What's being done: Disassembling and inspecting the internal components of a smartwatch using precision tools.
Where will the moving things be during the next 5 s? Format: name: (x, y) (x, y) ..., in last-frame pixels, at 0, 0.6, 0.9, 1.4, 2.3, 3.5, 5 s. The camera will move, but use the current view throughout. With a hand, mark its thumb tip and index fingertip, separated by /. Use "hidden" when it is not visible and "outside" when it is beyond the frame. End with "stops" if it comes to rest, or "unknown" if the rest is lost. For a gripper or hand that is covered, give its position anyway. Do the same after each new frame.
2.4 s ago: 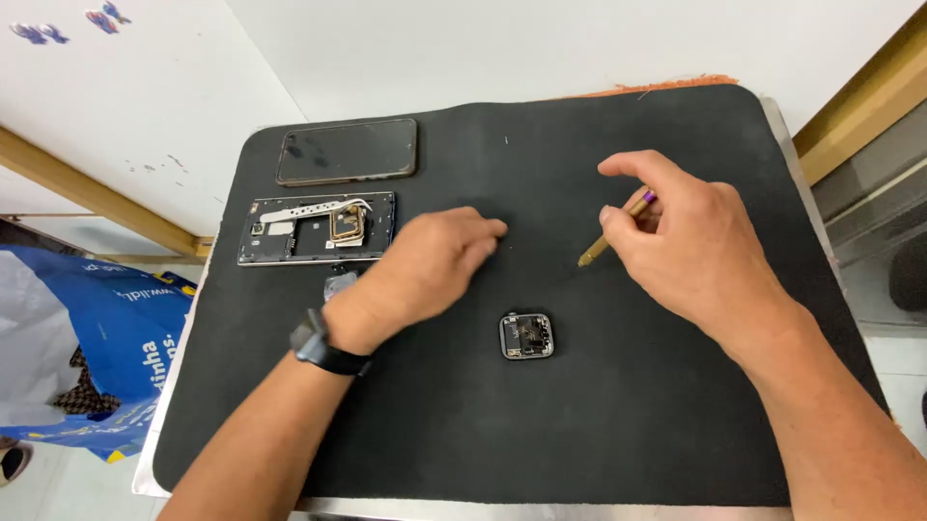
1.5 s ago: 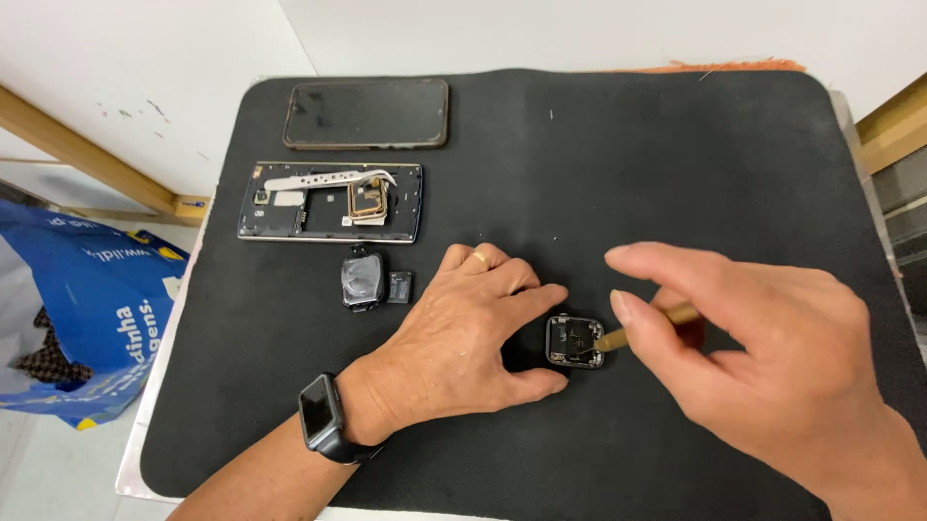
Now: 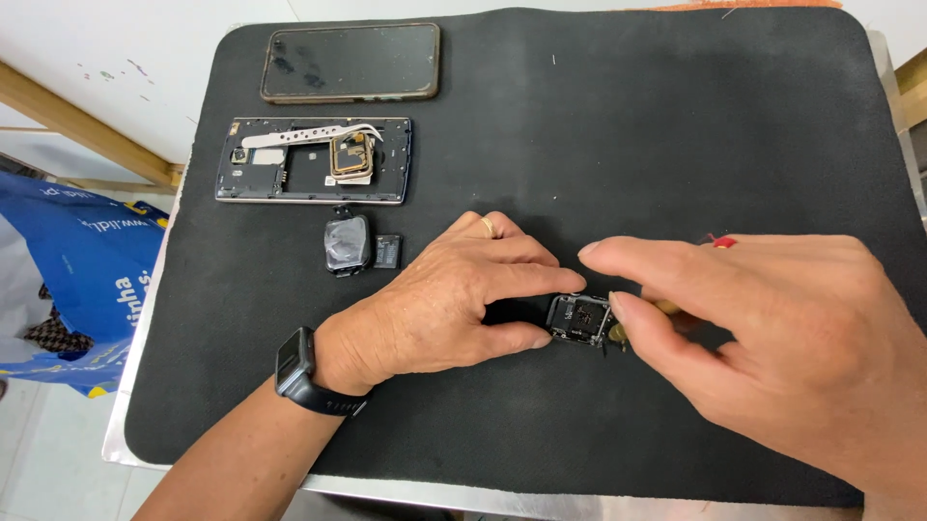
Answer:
gold precision screwdriver: (659, 308) (637, 295) (622, 290) (624, 286) (628, 283) (577, 250) (571, 248)
left hand: (548, 339)/(582, 288) (552, 344)/(571, 286) (556, 347)/(563, 291) (554, 349)/(567, 288) (555, 349)/(567, 291) (555, 347)/(567, 298) (557, 350)/(567, 303)
right hand: (633, 275)/(603, 265) (615, 255)/(603, 252) (592, 258)/(586, 242) (598, 254)/(588, 238) (603, 249)/(594, 233) (555, 250)/(514, 230) (553, 227)/(532, 230)

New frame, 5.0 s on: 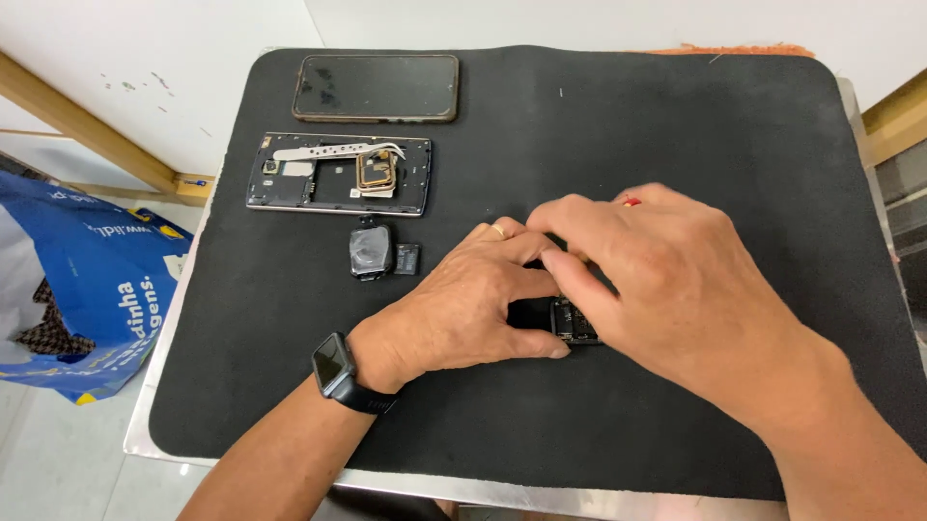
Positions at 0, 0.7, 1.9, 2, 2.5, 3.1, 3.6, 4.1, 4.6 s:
right hand: (567, 238)/(548, 240) (593, 253)/(542, 225) (566, 260)/(527, 234) (573, 269)/(528, 236) (560, 244)/(545, 240) (563, 239)/(560, 231) (579, 247)/(543, 239) (578, 268)/(534, 256) (563, 246)/(553, 245)

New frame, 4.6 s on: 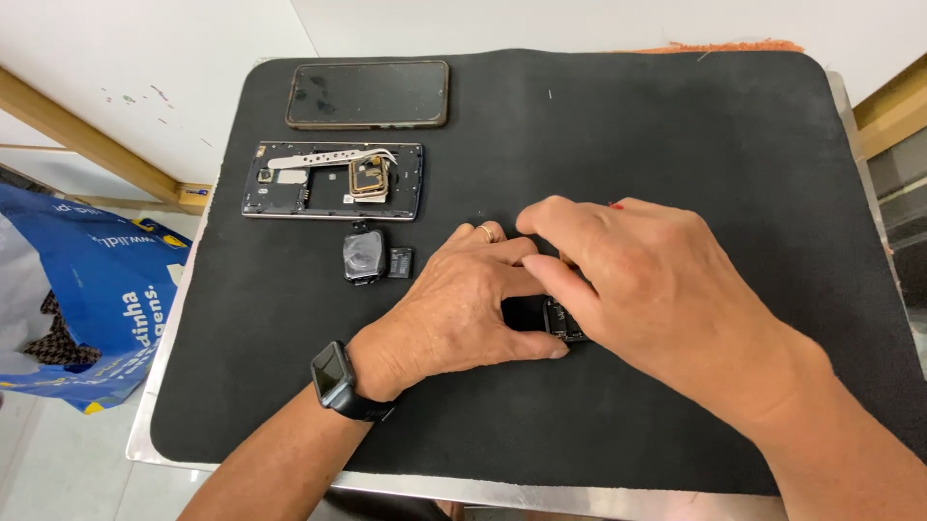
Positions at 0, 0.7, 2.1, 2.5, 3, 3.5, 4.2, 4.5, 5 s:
right hand: (548, 244)/(538, 244) (561, 256)/(515, 237) (556, 243)/(541, 228) (561, 247)/(526, 229) (571, 249)/(518, 228) (570, 256)/(522, 223) (568, 259)/(518, 224) (566, 244)/(522, 246) (559, 252)/(536, 222)

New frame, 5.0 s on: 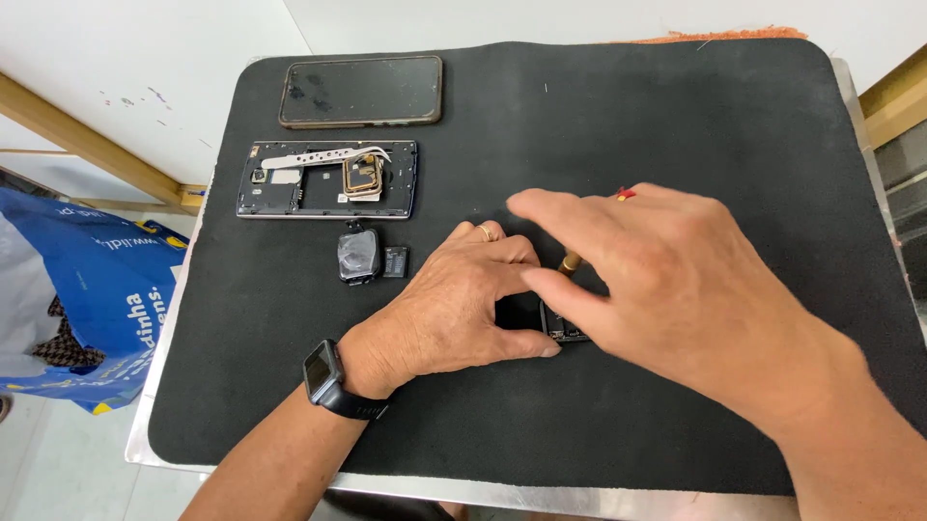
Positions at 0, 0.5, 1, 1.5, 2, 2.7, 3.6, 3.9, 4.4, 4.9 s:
right hand: (552, 249)/(528, 219) (564, 265)/(501, 229) (558, 248)/(515, 226) (563, 265)/(501, 230) (563, 264)/(505, 231) (575, 259)/(506, 231) (556, 241)/(509, 224) (556, 245)/(516, 240) (536, 257)/(501, 226) (543, 264)/(505, 229)

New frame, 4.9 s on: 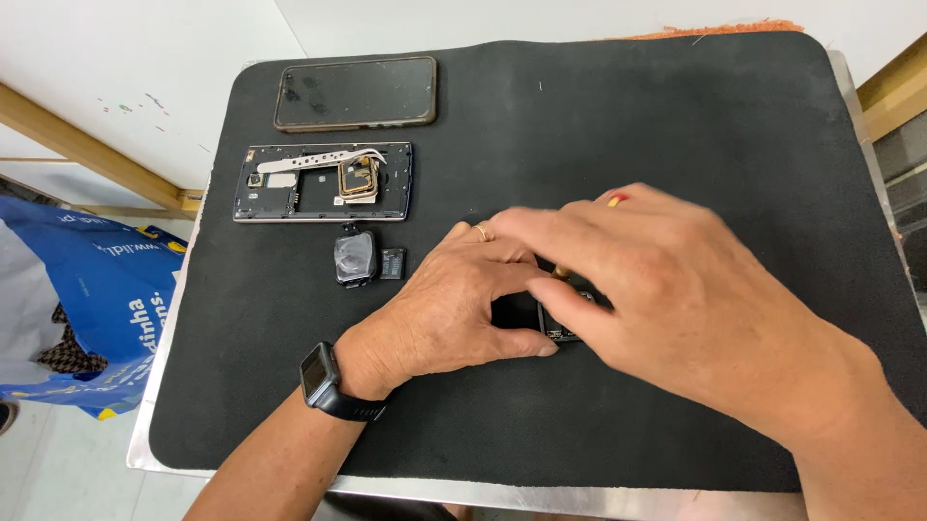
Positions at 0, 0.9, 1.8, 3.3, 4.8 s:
gold precision screwdriver: (562, 271) (571, 282) (691, 181) (688, 233) (688, 233)
curved metal tweezers: (320, 161) (320, 161) (320, 161) (267, 103) (490, 310)
left hand: (552, 349)/(541, 310) (543, 349)/(549, 326) (550, 359)/(550, 272) (263, 133)/(268, 118) (500, 305)/(501, 290)
right hand: (536, 264)/(497, 231) (551, 258)/(519, 242) (674, 153)/(683, 134) unknown

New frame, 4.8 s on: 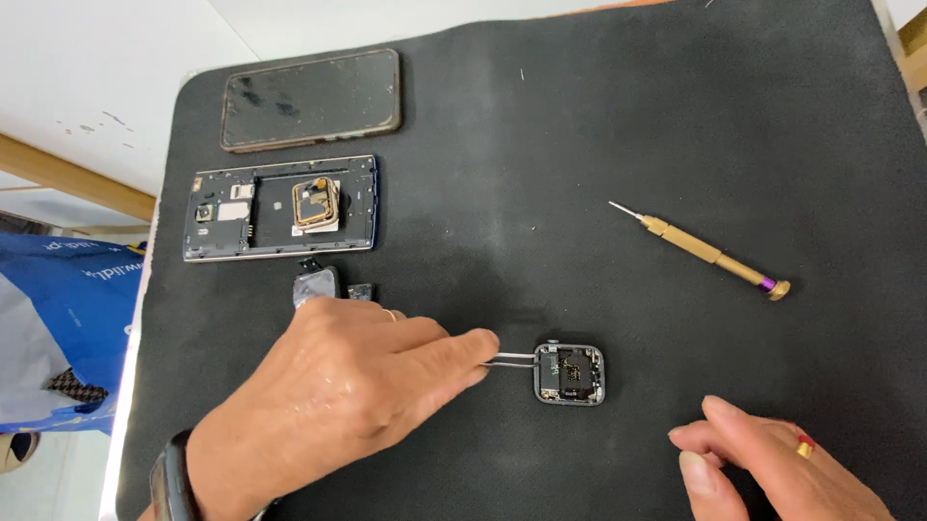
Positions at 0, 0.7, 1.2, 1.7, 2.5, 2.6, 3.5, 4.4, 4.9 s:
curved metal tweezers: (471, 359) (484, 350) (489, 351) (488, 351) (511, 356) (512, 355) (525, 355) (526, 355) (512, 339)
left hand: (478, 363)/(478, 345) (484, 352)/(487, 345) (485, 349)/(489, 343) (491, 357)/(491, 343) (513, 369)/(512, 340) (514, 369)/(513, 339) (523, 375)/(523, 341) (520, 369)/(521, 343) (497, 362)/(500, 324)
right hand: (721, 455)/(703, 393) (718, 472)/(696, 399) (721, 457)/(697, 444) (618, 439)/(649, 355) (548, 382)/(610, 383) stops

